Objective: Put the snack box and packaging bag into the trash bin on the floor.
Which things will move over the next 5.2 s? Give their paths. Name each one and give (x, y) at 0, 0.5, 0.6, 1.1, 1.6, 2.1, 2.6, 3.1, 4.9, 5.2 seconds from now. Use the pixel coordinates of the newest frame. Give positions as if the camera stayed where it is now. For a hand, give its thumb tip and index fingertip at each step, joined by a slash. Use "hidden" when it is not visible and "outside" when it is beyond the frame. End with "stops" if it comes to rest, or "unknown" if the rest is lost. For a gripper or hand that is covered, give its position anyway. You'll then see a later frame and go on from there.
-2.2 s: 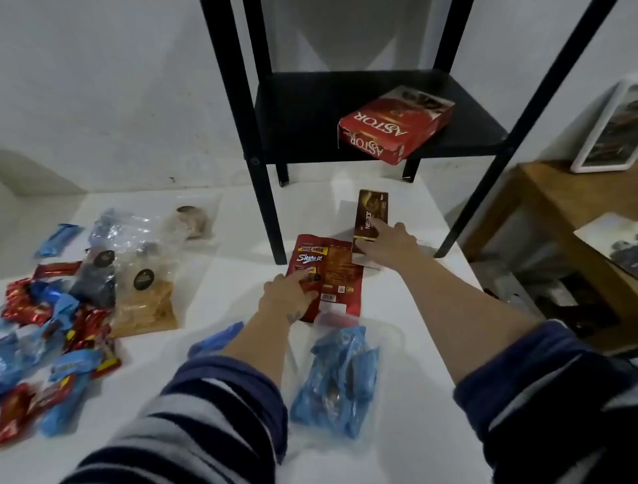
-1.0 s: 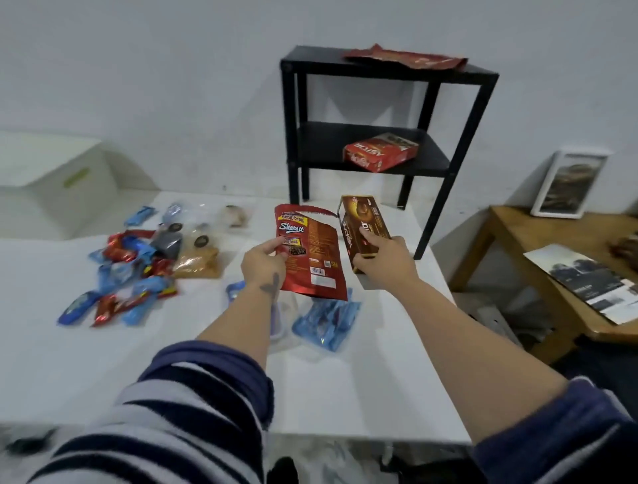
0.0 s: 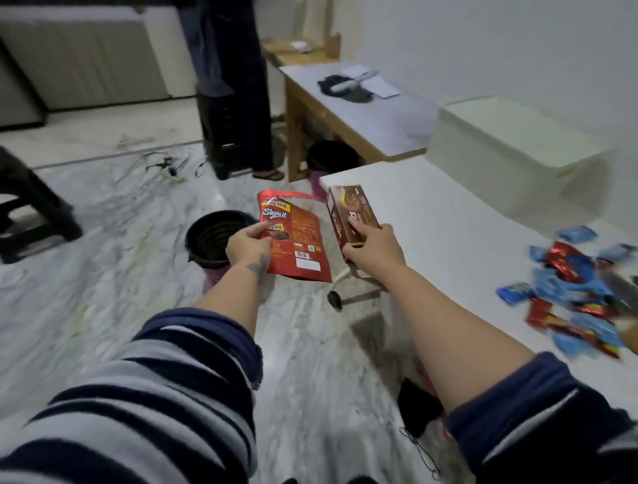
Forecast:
red Share It pouch: (294, 236) (215, 223) (215, 222) (213, 237) (228, 246) stops
brown snack box: (352, 218) (247, 165) (239, 166) (219, 189) (222, 196) hidden hidden hidden hidden hidden
left hand: (268, 238)/(269, 222) (189, 205)/(189, 194) (192, 202)/(191, 192) (202, 207)/(197, 205) (224, 175)/(223, 176) (335, 128)/(339, 128) (565, 237)/(562, 241) outside unknown
right hand: (347, 243)/(351, 215) (250, 188)/(248, 176) (245, 181)/(243, 173) (223, 194)/(230, 189) (244, 174)/(250, 176) (349, 126)/(358, 129) (604, 262)/(617, 272) outside unknown

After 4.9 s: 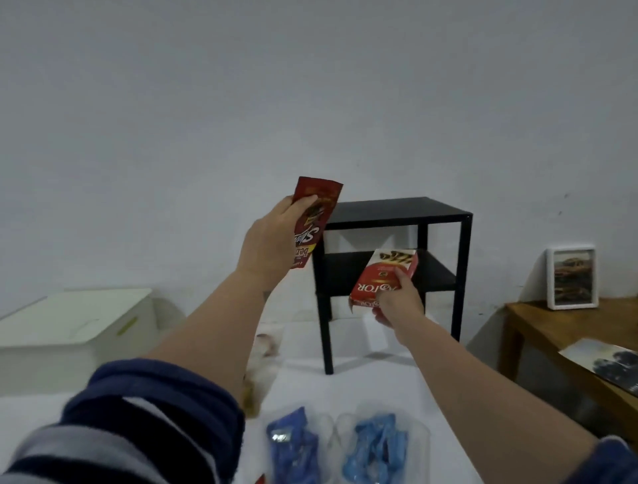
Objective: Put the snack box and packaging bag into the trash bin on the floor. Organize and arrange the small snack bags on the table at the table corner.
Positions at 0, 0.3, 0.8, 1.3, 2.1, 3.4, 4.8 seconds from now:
red Share It pouch: (312, 220) (148, 340) outside outside hidden hidden hidden
red Astor box: (383, 278) (277, 321) outside outside outside hidden hidden
left hand: (297, 228)/(308, 190) (113, 331)/(139, 285) outside unknown
right hand: (379, 293)/(393, 268) (267, 348)/(284, 306) outside outside outside outside (244, 446)/(251, 432)

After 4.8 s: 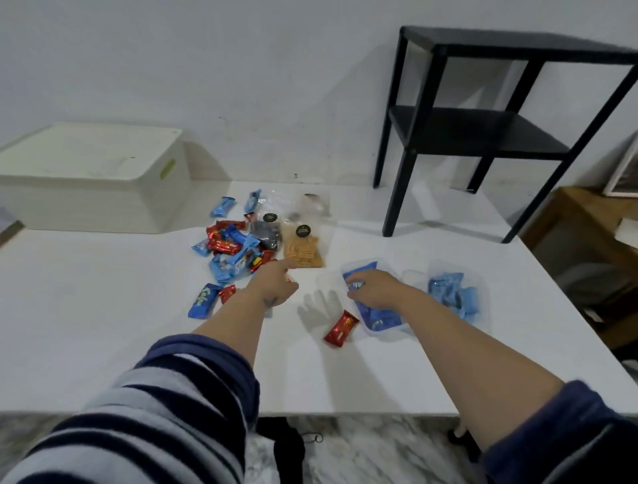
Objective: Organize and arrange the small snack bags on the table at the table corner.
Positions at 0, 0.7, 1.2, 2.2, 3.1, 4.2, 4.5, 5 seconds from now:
clear bag of orange crackers: (302, 245) (306, 238) (309, 237) (322, 248) (318, 245) stops
left hand: (296, 284)/(294, 265) (310, 260)/(287, 219) (307, 262)/(293, 208) (317, 273)/(305, 223) (314, 273)/(304, 218) (319, 204)/(320, 212) (320, 208)/(320, 214) (312, 253)/(308, 225)
right hand: (348, 291)/(345, 280) (319, 211)/(328, 199) (333, 205)/(331, 205) (329, 210)/(328, 212) (308, 209)/(309, 210) (329, 212)/(326, 212) (328, 206)/(325, 211) (326, 239)/(324, 221)

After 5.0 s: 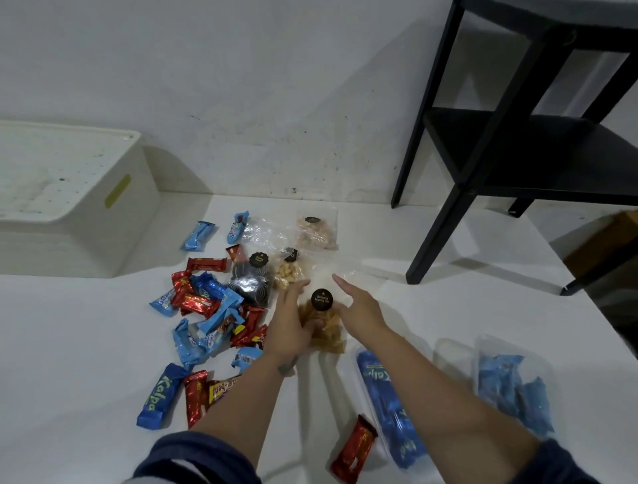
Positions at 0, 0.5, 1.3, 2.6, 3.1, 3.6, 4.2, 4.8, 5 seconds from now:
clear bag of orange crackers: (325, 312) (301, 261) (199, 189) (191, 188) stops
clear bag of dark cookies: (254, 273) (254, 273) (254, 273) (264, 277) (266, 300) (268, 305) stops
left hand: (316, 320)/(310, 280) (264, 269)/(254, 238) (177, 268)/(173, 247) (267, 303)/(239, 245) (266, 331)/(232, 272) (265, 336)/(235, 276) stops
right hand: (336, 302)/(332, 273) (324, 247)/(304, 213) (214, 182)/(206, 158) (291, 237)/(300, 230) (289, 252)/(293, 255) (293, 249)/(292, 254) (276, 249)/(278, 255) (268, 249)/(267, 254) (266, 247)/(265, 253)

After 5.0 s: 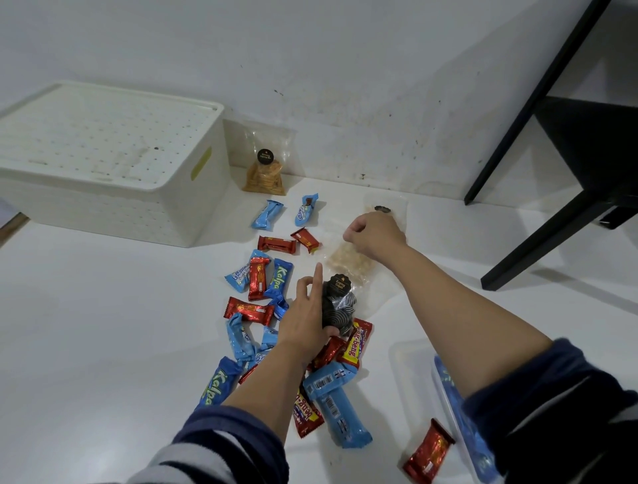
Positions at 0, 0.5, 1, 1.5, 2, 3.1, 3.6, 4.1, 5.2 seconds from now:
clear bag of dark cookies: (339, 294) (340, 293) (340, 293) (340, 292) (343, 289) (342, 291) (350, 210) (308, 170) (310, 171)
left hand: (337, 327)/(316, 262) (338, 326)/(315, 261) (337, 325)/(317, 261) (337, 327)/(315, 260) (353, 284)/(328, 262) (338, 298)/(325, 259) (332, 292)/(314, 254) (336, 292)/(319, 256) (363, 289)/(347, 239)
right hand: (346, 235)/(347, 242) (339, 233)/(338, 235) (339, 231)/(331, 231) (333, 233)/(341, 235) (365, 242)/(355, 242) (352, 286)/(353, 253) (371, 212)/(358, 177) (325, 173)/(317, 150) (396, 242)/(399, 249)

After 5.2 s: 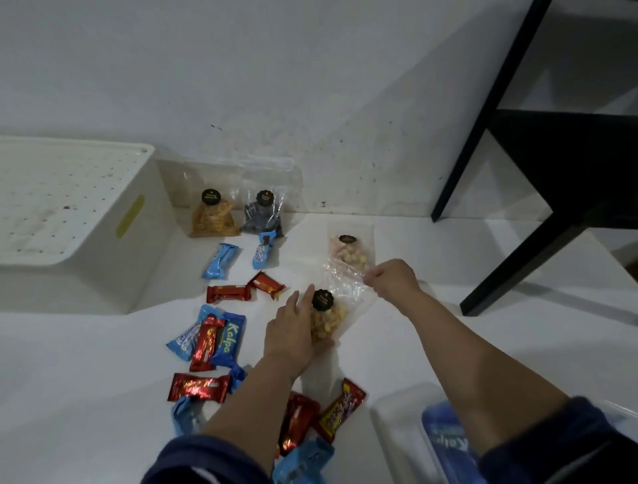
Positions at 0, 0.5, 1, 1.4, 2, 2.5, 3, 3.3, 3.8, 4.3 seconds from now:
clear bag of pale yellow snacks: (328, 309) (325, 337) (324, 339) (323, 339) (324, 340) (323, 340) (323, 340) (323, 340) (323, 339) (323, 351)
left hand: (335, 338)/(310, 281) (340, 367)/(299, 311) (340, 365)/(298, 310) (340, 366)/(297, 311) (340, 365)/(298, 311) (339, 365)/(300, 311) (338, 366)/(300, 312) (338, 366)/(299, 312) (342, 367)/(299, 313) (315, 288)/(318, 297)
right hand: (364, 278)/(369, 284) (352, 292)/(353, 300) (344, 287)/(344, 294) (333, 288)/(334, 293) (323, 284)/(322, 291) (318, 279)/(316, 286) (317, 278)/(308, 283) (328, 284)/(329, 293) (350, 293)/(343, 289) (341, 309)/(329, 303)

